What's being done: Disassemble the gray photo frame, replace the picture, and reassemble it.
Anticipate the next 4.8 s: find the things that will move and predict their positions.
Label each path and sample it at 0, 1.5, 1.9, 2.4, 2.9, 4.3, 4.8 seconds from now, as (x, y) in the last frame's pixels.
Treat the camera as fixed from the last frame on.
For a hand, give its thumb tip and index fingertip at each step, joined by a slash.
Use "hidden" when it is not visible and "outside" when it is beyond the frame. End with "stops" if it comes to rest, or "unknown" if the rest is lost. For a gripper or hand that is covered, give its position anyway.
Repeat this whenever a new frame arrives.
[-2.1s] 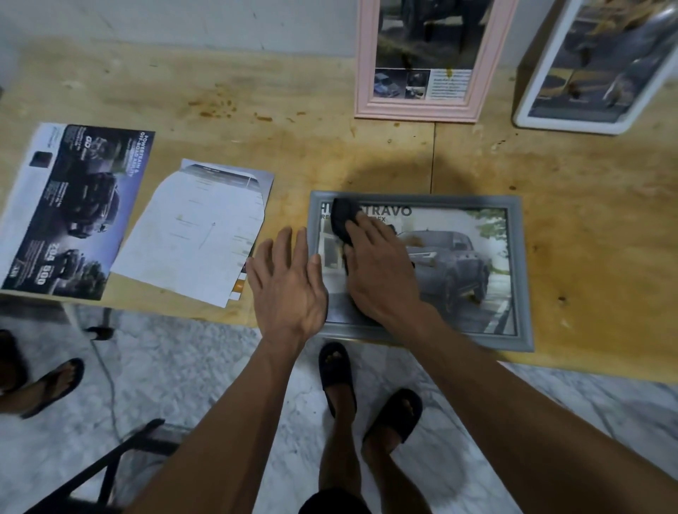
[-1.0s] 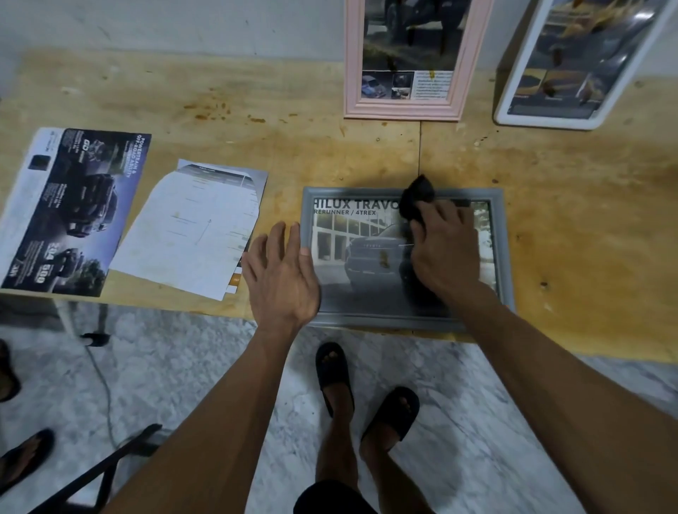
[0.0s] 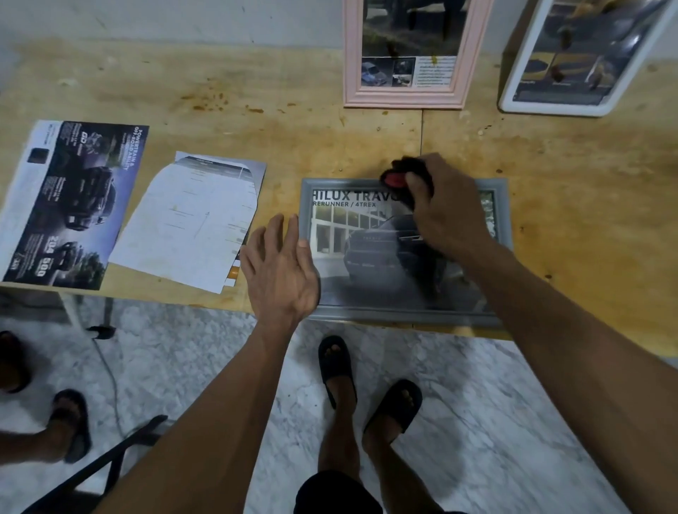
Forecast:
dark gray cleaning mitt: (408, 180) (415, 275) (450, 194) (445, 263) (480, 212) (378, 254) (373, 280)
left hand: (298, 242)/(291, 219) (301, 238)/(292, 220) (301, 239)/(292, 219) (302, 239)/(294, 220) (304, 240)/(295, 220) (301, 235)/(282, 218) (299, 231)/(277, 217)
right hand: (413, 172)/(414, 165) (437, 284)/(434, 277) (468, 217)/(464, 195) (476, 281)/(467, 262) (491, 206)/(491, 203) (383, 273)/(389, 247) (386, 305)/(379, 285)

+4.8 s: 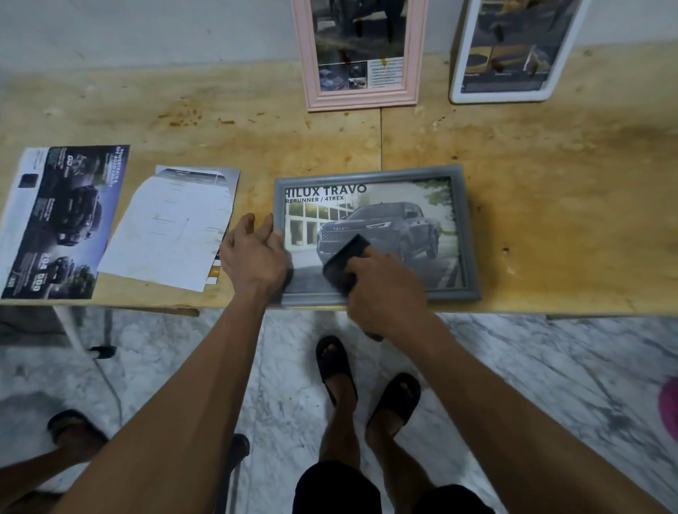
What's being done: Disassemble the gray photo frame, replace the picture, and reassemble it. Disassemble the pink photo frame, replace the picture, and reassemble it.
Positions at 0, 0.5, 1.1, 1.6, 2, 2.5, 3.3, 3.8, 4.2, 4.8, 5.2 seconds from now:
gray rectangular photo frame: (374, 236) (374, 236) (374, 236) (374, 238) (374, 237) (327, 217) (118, 32) (162, 28) (174, 33) stops
dark gray cleaning mitt: (349, 269) (447, 268) (536, 230) (534, 244) stops
left hand: (273, 228)/(254, 218) (274, 232)/(264, 219) (273, 232)/(265, 219) (277, 239)/(270, 237) (285, 230)/(288, 239) (166, 213)/(191, 244) outside (57, 24)/(72, 16) (73, 30)/(85, 17) (84, 33)/(76, 43) (207, 25)/(215, 33)
right hand: (354, 286)/(348, 270) (458, 260)/(449, 243) (510, 252)/(536, 224) (466, 240)/(477, 237) (475, 227)/(468, 231) (475, 182)/(460, 175) outside (253, 16)/(259, 10) (262, 23)/(268, 20) (249, 16)/(271, 4) (368, 7)/outside

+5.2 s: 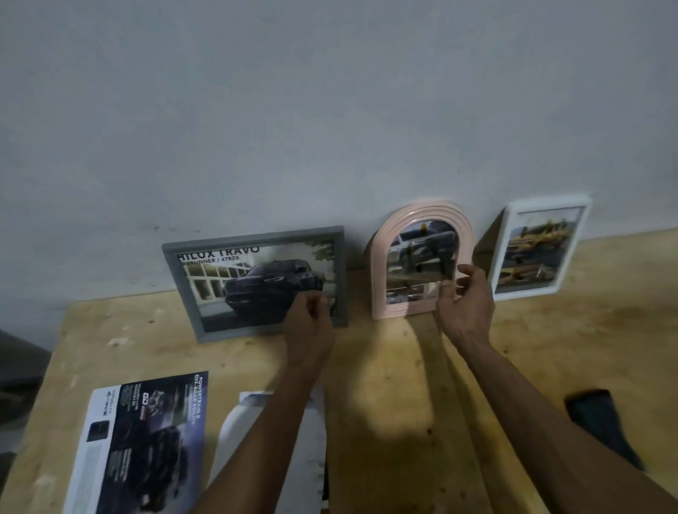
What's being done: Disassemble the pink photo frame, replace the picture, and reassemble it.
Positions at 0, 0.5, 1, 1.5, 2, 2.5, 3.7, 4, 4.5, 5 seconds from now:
pink arched photo frame: (421, 260) (413, 262) (446, 322) (473, 439) (496, 464) (466, 448) (455, 442) (458, 443) (468, 449) (467, 450)
brown arched backing board: hidden hidden hidden hidden (547, 489) (496, 473) (479, 460) (475, 460) (466, 470) (444, 465)
arched silver truck picture: (421, 262) (415, 263) (450, 322) (479, 444) hidden hidden hidden hidden hidden (523, 461)
left hand: (320, 299)/(324, 301) (381, 271)/(379, 258) (403, 332)/(406, 326) (431, 484)/(444, 483) (425, 469)/(422, 472) (411, 485)/(403, 476) (424, 451)/(408, 467) (430, 460)/(407, 472) (410, 467)/(386, 464) (389, 479)/(375, 467)
right hand: (449, 280)/(460, 266) (470, 268)/(463, 254) (521, 291)/(501, 294) (594, 459)/(568, 444) (607, 512)/(588, 483) (551, 493)/(548, 484) (524, 482)/(520, 448) (524, 476)/(523, 447) (528, 479)/(523, 429) (531, 477)/(525, 441)

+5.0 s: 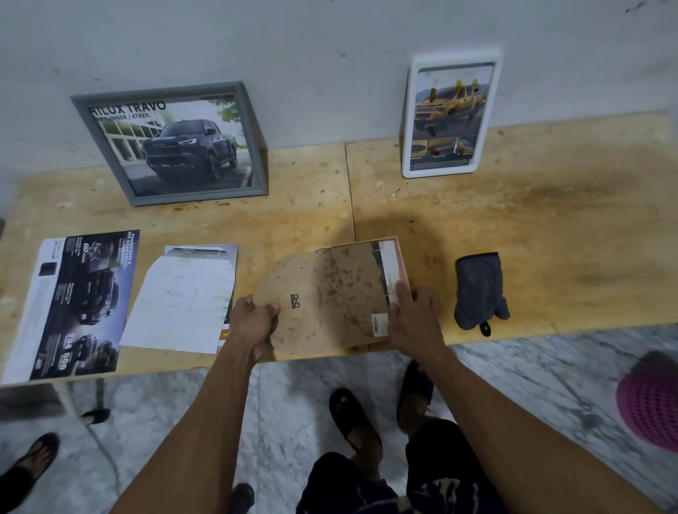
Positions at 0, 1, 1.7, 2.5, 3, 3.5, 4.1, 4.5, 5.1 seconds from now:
brown arched backing board: (322, 298) (338, 222) (337, 199) stops
arched silver truck picture: (389, 265) (389, 265) (389, 265) (346, 287) (348, 293) (354, 281) (273, 299) (139, 298) (59, 296)
left hand: (276, 308)/(270, 304) (298, 231)/(273, 218) (293, 210)/(298, 200) (310, 307)/(300, 311) (311, 314)/(290, 304) (312, 299)/(291, 302) (243, 317)/(236, 311) (72, 293)/(131, 296) (43, 311)/(43, 312)
right hand: (395, 308)/(400, 285) (395, 227)/(397, 208) (373, 204)/(387, 189) (391, 293)/(397, 273) (390, 302)/(401, 283) (401, 282)/(397, 273) (284, 356)/(280, 308) (196, 291)/(185, 297) (71, 294)/(67, 283)

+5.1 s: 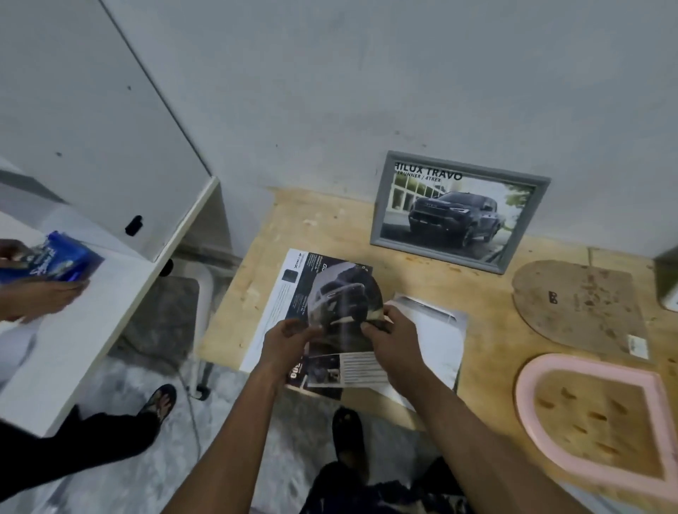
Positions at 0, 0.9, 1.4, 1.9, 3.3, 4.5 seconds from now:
arched silver truck picture: (345, 323) (311, 319) stops
arched picture with white back: (429, 344) (429, 344) (409, 353) (423, 363) (618, 435) (593, 419)
left hand: (321, 329)/(305, 324) (289, 312)/(273, 299) (383, 340)/(372, 323) (400, 350)/(390, 340) (575, 429)/(559, 411) (564, 423)/(533, 388)
right hand: (363, 327)/(364, 317) (348, 329)/(349, 321) (437, 373)/(459, 358) (459, 370)/(478, 362) outside (653, 436)/(660, 418)

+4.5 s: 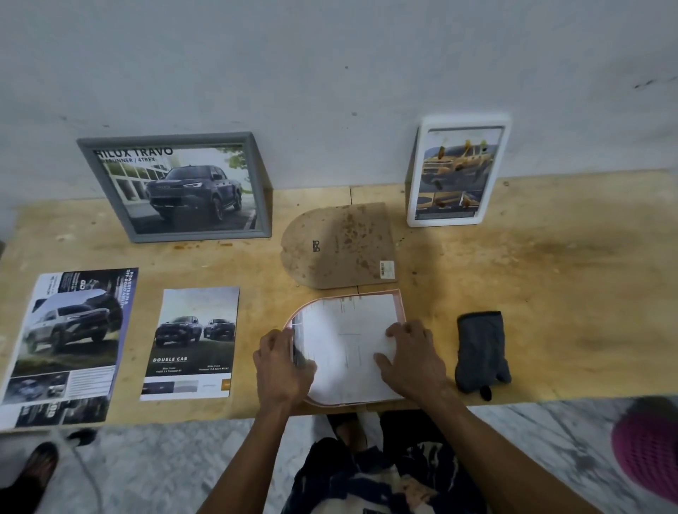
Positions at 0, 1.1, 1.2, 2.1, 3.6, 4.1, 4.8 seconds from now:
brown arched backing board: (339, 246) (336, 251) (336, 262) (370, 348) (344, 348) stops
left hand: (314, 364)/(294, 340) (301, 264)/(275, 261) (299, 274)/(272, 269) (311, 359)/(294, 349) (298, 356)/(288, 347) (331, 376)/(286, 337) (330, 377)/(295, 335)
right hand: (377, 349)/(389, 330) (375, 246)/(389, 238) (381, 257)/(396, 244) (400, 352)/(437, 319) (372, 351)/(403, 329) (375, 354)/(404, 321) (379, 368)/(393, 325)

